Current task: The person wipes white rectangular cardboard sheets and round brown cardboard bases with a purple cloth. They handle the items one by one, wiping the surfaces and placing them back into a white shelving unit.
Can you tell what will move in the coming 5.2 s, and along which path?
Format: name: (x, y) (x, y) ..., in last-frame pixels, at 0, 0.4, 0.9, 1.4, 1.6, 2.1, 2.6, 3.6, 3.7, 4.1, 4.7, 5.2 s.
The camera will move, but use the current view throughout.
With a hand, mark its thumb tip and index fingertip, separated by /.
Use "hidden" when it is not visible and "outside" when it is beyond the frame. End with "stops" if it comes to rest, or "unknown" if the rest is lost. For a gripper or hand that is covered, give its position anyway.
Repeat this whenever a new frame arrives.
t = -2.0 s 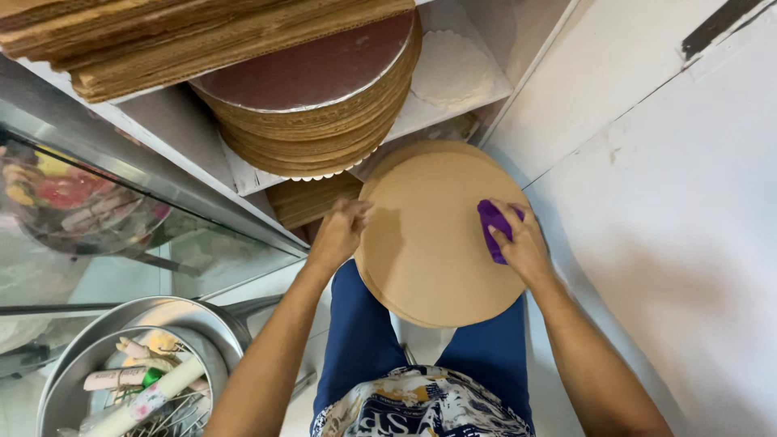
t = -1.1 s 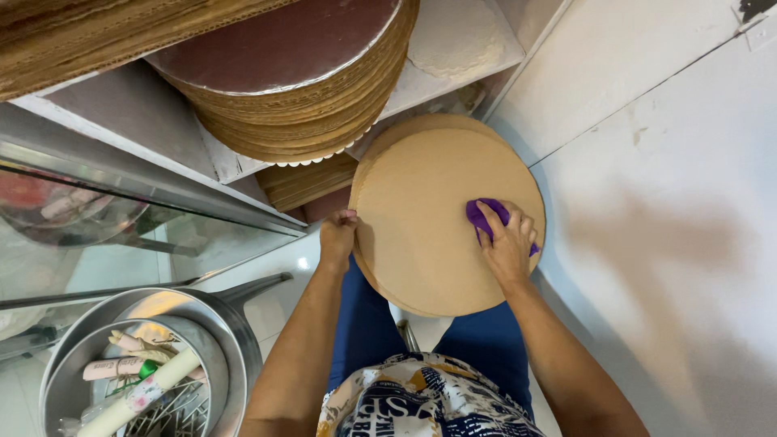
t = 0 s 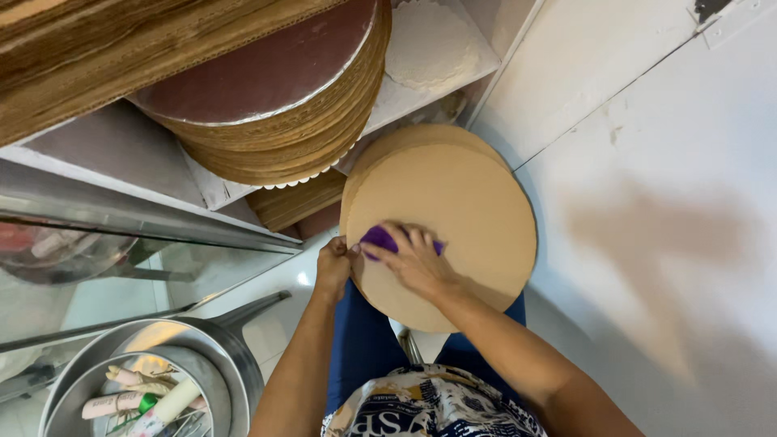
purple cloth: (384, 240) (459, 157) (406, 173) (381, 217) (444, 192) (457, 212) (394, 305) (402, 282) (389, 285) (455, 194) (419, 165) (379, 172)
left hand: (362, 247)/(362, 244) (360, 250)/(361, 248) (360, 250)/(362, 248) (360, 251)/(361, 248) (360, 250)/(362, 248) (362, 248)/(361, 245) (361, 248)/(361, 246) (359, 248)/(360, 245) (359, 248)/(359, 245) (358, 249)/(361, 247) (358, 237)/(359, 237) (367, 204)/(362, 196)
right hand: (388, 268)/(366, 251) (449, 180)/(441, 154) (396, 200)/(386, 177) (385, 244)/(366, 224) (438, 221)/(428, 193) (449, 237)/(444, 210) (397, 332)/(376, 319) (402, 309)/(382, 293) (392, 310)/(370, 299) (446, 219)/(435, 193) (409, 185)/(405, 157) (376, 196)/(359, 170)

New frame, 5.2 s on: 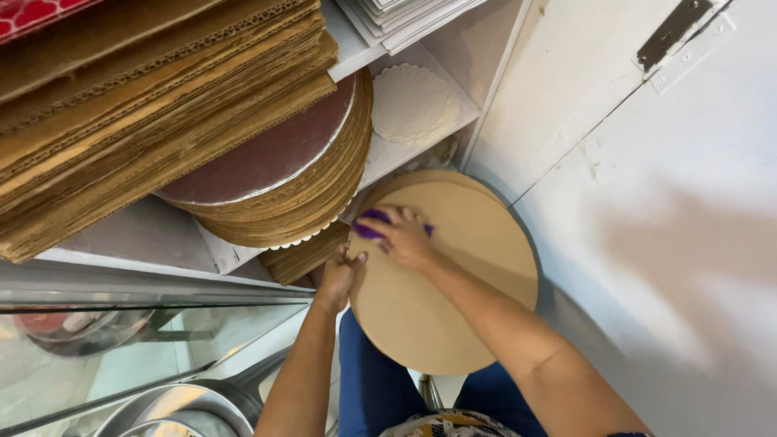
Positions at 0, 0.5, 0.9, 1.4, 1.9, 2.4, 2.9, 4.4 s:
purple cloth: (378, 223) (465, 194) (394, 248) (447, 304) (465, 301) (454, 314) (550, 279) outside
round brown cardboard base: (443, 278) (447, 283) (448, 282) (449, 283) (449, 286) (454, 282) (471, 265) (305, 214)
left hand: (370, 254)/(365, 246) (373, 264)/(366, 255) (375, 264)/(371, 255) (376, 267)/(372, 259) (374, 272)/(361, 260) (377, 276)/(369, 272) (389, 269)/(382, 255) unknown
right hand: (377, 246)/(359, 223) (452, 210)/(451, 186) (397, 272)/(381, 251) (456, 330)/(432, 304) (465, 326)/(447, 298) (454, 342)/(440, 311) (541, 282)/(560, 254) outside

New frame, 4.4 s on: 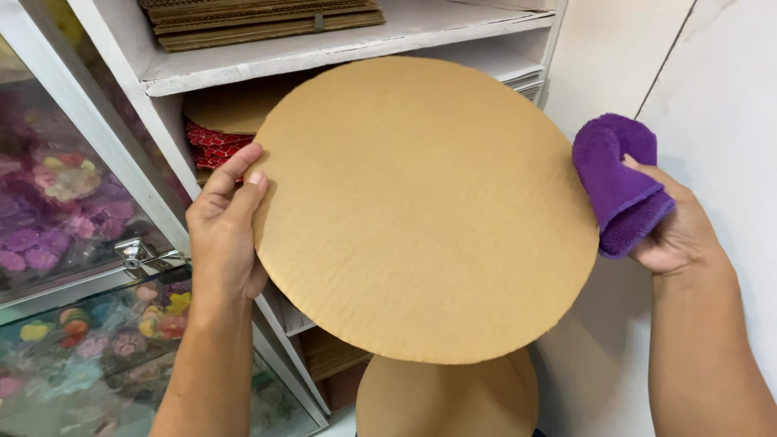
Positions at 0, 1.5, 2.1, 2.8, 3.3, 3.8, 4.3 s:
purple cloth: (619, 182) (435, 126) (403, 114) (424, 149) (486, 261) (500, 382) (512, 377)
round brown cardboard base: (421, 206) (303, 109) (289, 104) (311, 119) hidden hidden hidden
round brown cardboard base: (439, 410) (439, 410) (439, 410) (439, 410) (439, 410) (445, 405) (455, 387)
left hand: (261, 179)/(259, 156) (208, 142)/(193, 128) (282, 143)/(280, 131) (272, 147)/(278, 135) (358, 227)/(362, 214) (375, 381)/(362, 372) (383, 376)/(379, 376)
right hand: (625, 168)/(607, 161) (444, 116)/(439, 110) (393, 102)/(402, 95) (417, 135)/(420, 128) (486, 256)/(479, 250) (492, 381)/(499, 363) (504, 377)/(512, 359)

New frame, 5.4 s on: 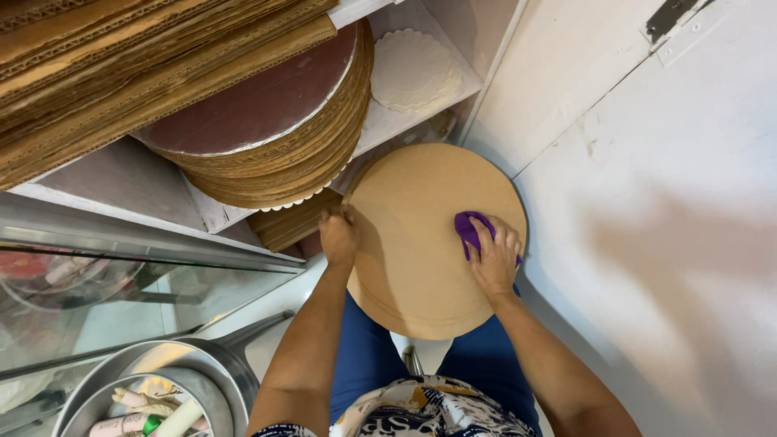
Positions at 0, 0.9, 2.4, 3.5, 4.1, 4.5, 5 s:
purple cloth: (477, 232) (478, 231) (471, 166) (475, 166) (372, 238) (426, 258) (478, 234)
left hand: (352, 219)/(349, 215) (339, 204)/(347, 213) (355, 245)/(359, 245) stops
right hand: (469, 246)/(472, 220) (472, 246)/(475, 222) (458, 184)/(463, 157) (462, 185)/(467, 157) (374, 266)/(363, 240) (429, 286)/(417, 258) (470, 260)/(473, 229)

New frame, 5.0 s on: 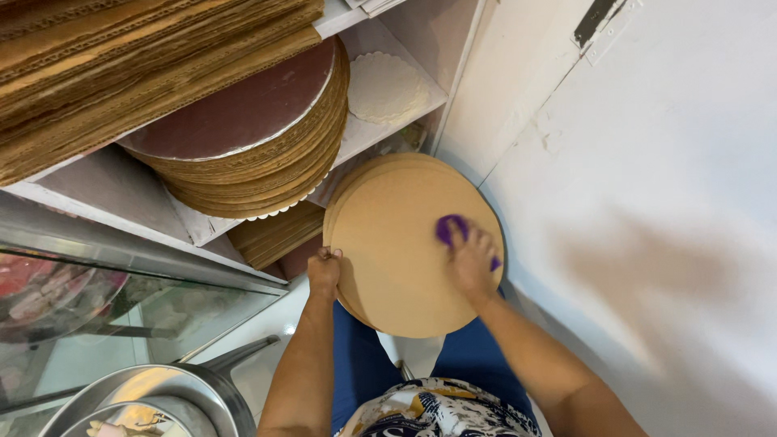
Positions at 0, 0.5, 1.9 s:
purple cloth: (456, 232) (383, 331) (387, 242)
right hand: (451, 257)/(451, 228) (398, 354)/(369, 338) (392, 269)/(378, 244)

